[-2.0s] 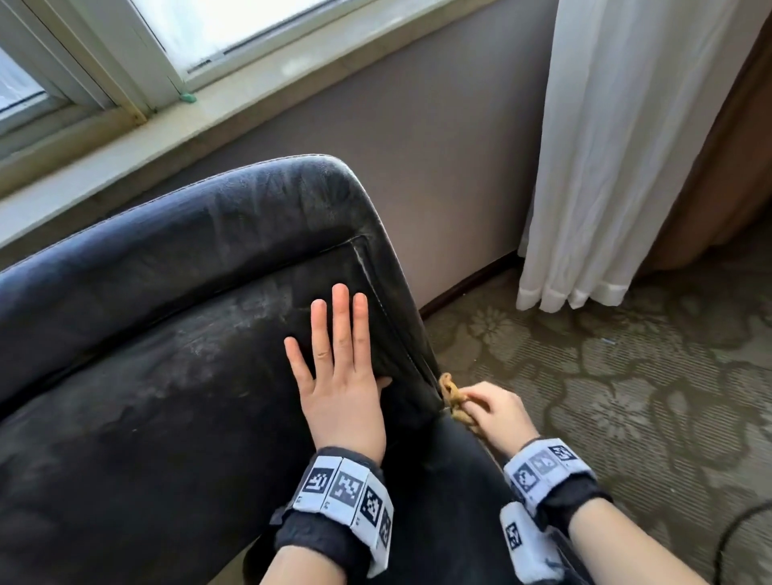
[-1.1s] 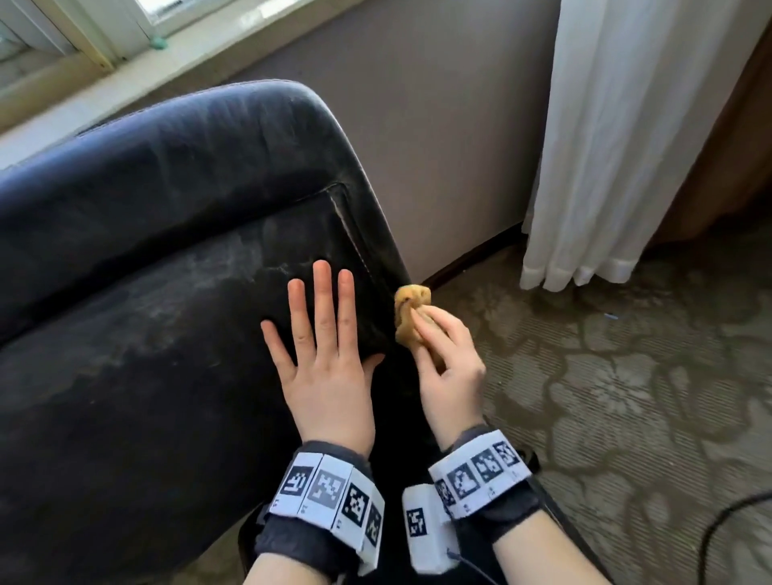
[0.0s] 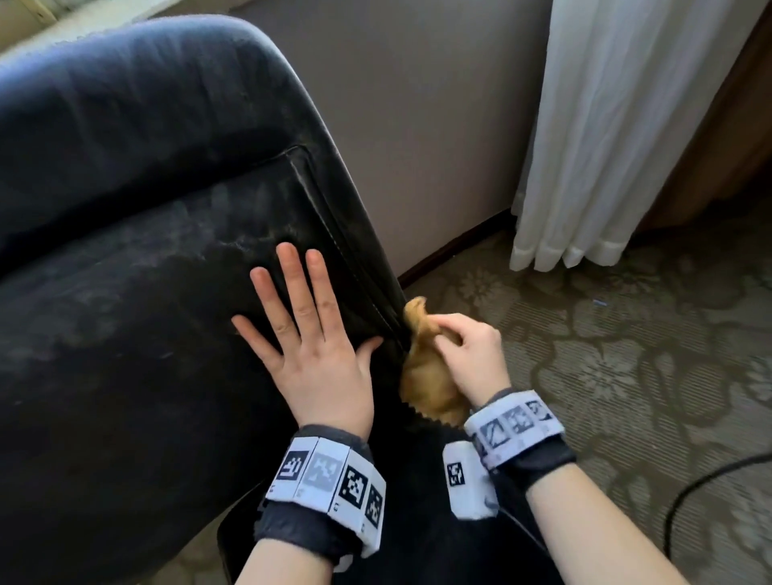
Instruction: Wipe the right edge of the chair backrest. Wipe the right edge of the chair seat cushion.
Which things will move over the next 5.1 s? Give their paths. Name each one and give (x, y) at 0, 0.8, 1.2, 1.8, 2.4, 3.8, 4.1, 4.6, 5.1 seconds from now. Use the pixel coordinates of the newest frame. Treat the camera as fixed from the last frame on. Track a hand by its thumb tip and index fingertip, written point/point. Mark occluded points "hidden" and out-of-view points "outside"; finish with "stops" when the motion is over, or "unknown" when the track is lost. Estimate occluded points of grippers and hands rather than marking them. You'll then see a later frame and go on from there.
yellow-brown cleaning cloth: (426, 368) (424, 357) (448, 368) (446, 395) (429, 379) (432, 373) (489, 409) (484, 408) (479, 415)
left hand: (380, 334)/(304, 252) (402, 377)/(371, 312) (404, 376)/(374, 328) (408, 371)/(371, 334) (406, 371)/(370, 340) (477, 490)/(436, 428) stops
right hand: (434, 335)/(425, 315) (410, 369)/(413, 334) (440, 370)/(441, 343) (443, 377)/(441, 364) (430, 359)/(420, 349) (435, 390)/(427, 376) (474, 390)/(472, 392) (485, 408)/(483, 408) (479, 415)/(481, 415)

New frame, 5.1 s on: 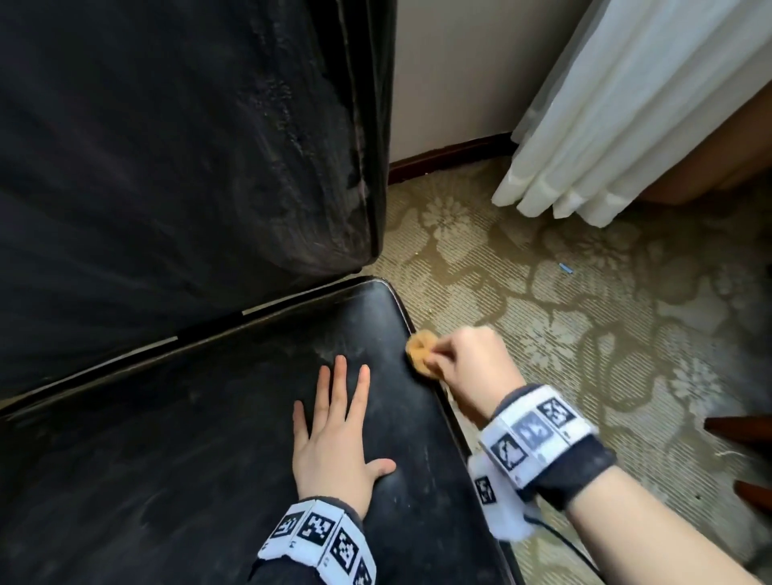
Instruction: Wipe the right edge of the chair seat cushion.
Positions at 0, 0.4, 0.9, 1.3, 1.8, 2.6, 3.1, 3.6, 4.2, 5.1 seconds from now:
yellow-brown cleaning cloth: (422, 355) (420, 370) (423, 371) (455, 388) (441, 397) (436, 410) (476, 514) (502, 514) outside outside
left hand: (395, 450)/(362, 359) (394, 452)/(361, 359) (395, 453)/(363, 359) (445, 479)/(403, 374) (446, 486)/(403, 384) (446, 493)/(406, 386) (447, 502)/(412, 396) (449, 496)/(414, 397) (469, 571)/(433, 462) (465, 584)/(433, 476)
right hand: (424, 354)/(426, 354) (429, 379)/(420, 370) (446, 387)/(424, 374) (470, 399)/(454, 373) (456, 421)/(445, 400) (455, 448)/(428, 416) (479, 552)/(475, 524) (501, 527)/(501, 523) outside outside

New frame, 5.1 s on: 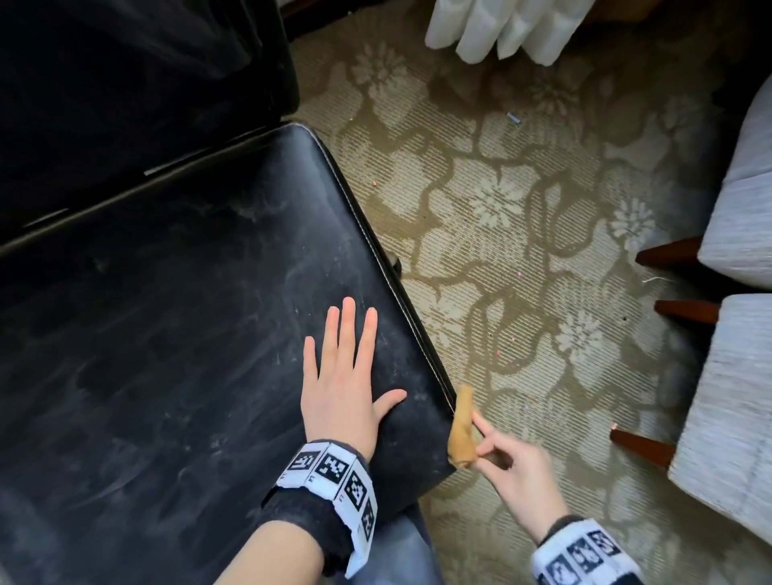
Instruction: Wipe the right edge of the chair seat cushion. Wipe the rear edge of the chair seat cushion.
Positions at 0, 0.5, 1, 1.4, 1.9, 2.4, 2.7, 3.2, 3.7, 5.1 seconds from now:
yellow-brown cleaning cloth: (461, 431) (472, 430) (431, 347) (407, 304) (356, 230) (295, 134) (319, 140) (361, 208) (282, 155) (130, 195)
left hand: (406, 391)/(367, 309) (409, 386)/(370, 304) (384, 366)/(357, 277) (362, 323)/(315, 239) (362, 326)/(313, 246) (360, 323)/(313, 245) (342, 294)/(285, 200) (344, 290)/(279, 198) (245, 270)/(171, 202) (153, 328)/(38, 259)
right hand: (464, 464)/(481, 466) (475, 465)/(494, 462) (442, 360)/(451, 362) (430, 318)/(421, 318) (385, 245)/(376, 240) (316, 136)/(303, 135) (299, 128)/(293, 108) (346, 203)/(353, 185) (308, 171)/(289, 149) (143, 190)/(120, 187)

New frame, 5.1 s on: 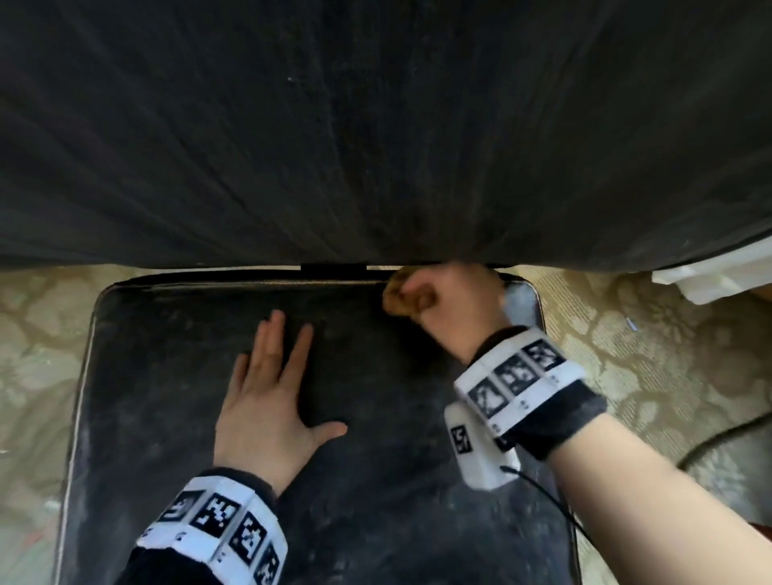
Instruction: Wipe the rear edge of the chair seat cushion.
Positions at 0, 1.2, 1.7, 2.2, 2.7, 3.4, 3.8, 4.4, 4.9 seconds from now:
yellow-brown cleaning cloth: (401, 296) (337, 324) (276, 343) (237, 345) (177, 344) (256, 348) (152, 312) (145, 327) (249, 321)
left hand: (348, 414)/(306, 312) (336, 343)/(305, 308) (255, 348)/(288, 321) (206, 347)/(241, 317) (155, 338)/(182, 304) (181, 353)/(125, 282) (192, 383)/(145, 299) (197, 378)/(142, 298) (200, 390)/(139, 301)
right hand: (418, 300)/(394, 284) (385, 318)/(363, 299) (384, 303)/(365, 290) (360, 311)/(345, 299) (356, 323)/(349, 307) (151, 334)/(127, 272) (164, 335)/(154, 269) (154, 314)/(165, 306) (279, 359)/(262, 313)

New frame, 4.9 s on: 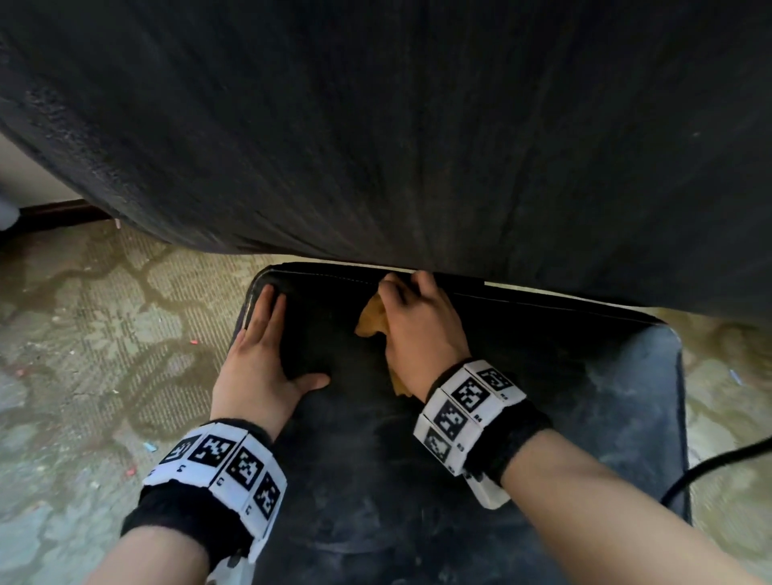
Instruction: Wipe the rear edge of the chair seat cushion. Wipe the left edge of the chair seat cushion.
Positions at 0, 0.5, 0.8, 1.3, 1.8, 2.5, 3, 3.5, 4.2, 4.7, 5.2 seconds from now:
yellow-brown cleaning cloth: (375, 321) (418, 332) (392, 327) (551, 351) (664, 414) (237, 371) (265, 368) (260, 301) (254, 336) (250, 369) (240, 435)
left hand: (324, 378)/(283, 288) (346, 379)/(324, 289) (411, 403)/(380, 306) (407, 413)/(375, 308) (388, 402)/(369, 310) (191, 371)/(197, 323) (237, 378)/(236, 319) (242, 303)/(223, 268) (233, 390)/(238, 343) (218, 430)/(237, 374) (194, 510)/(234, 441)
right hand: (399, 362)/(389, 314) (440, 379)/(430, 328) (415, 316)/(402, 288) (565, 370)/(550, 317) (674, 397)/(673, 367) (265, 371)/(216, 325) (255, 346)/(227, 302) (311, 329)/(285, 290) (310, 311)/(283, 293) (295, 328)/(285, 295) (298, 332)/(283, 298)

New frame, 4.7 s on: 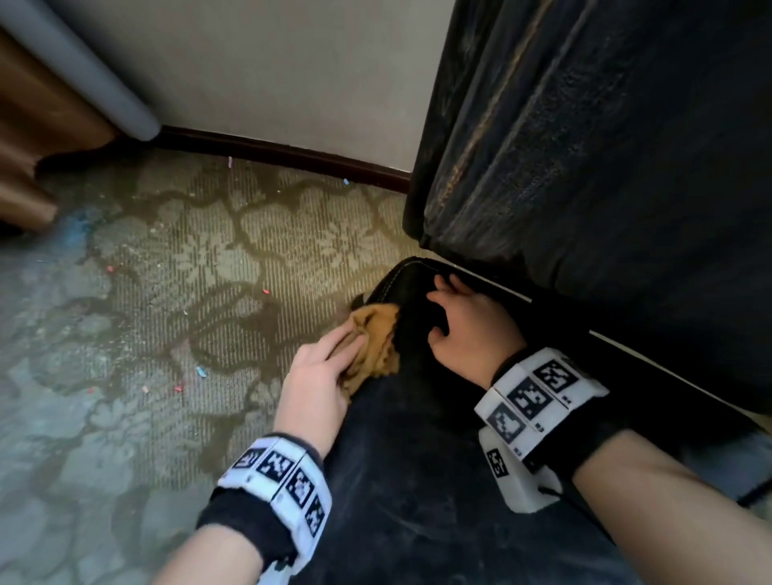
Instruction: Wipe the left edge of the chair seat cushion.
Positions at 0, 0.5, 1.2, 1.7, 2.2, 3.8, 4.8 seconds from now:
yellow-brown cleaning cloth: (373, 343) (350, 398) (297, 457) (277, 488) (249, 529) (300, 476) (522, 494)
left hand: (332, 387)/(361, 344) (297, 449)/(348, 402) (277, 525)/(298, 481) (245, 567)/(283, 519) outside/(265, 564) (253, 541)/(304, 507) (519, 545)/(528, 432)
right hand: (434, 323)/(425, 288) (434, 327)/(422, 290) (369, 388)/(365, 310) (369, 391)/(364, 313) (364, 438)/(333, 358) (408, 422)/(389, 389) (541, 481)/(518, 465)

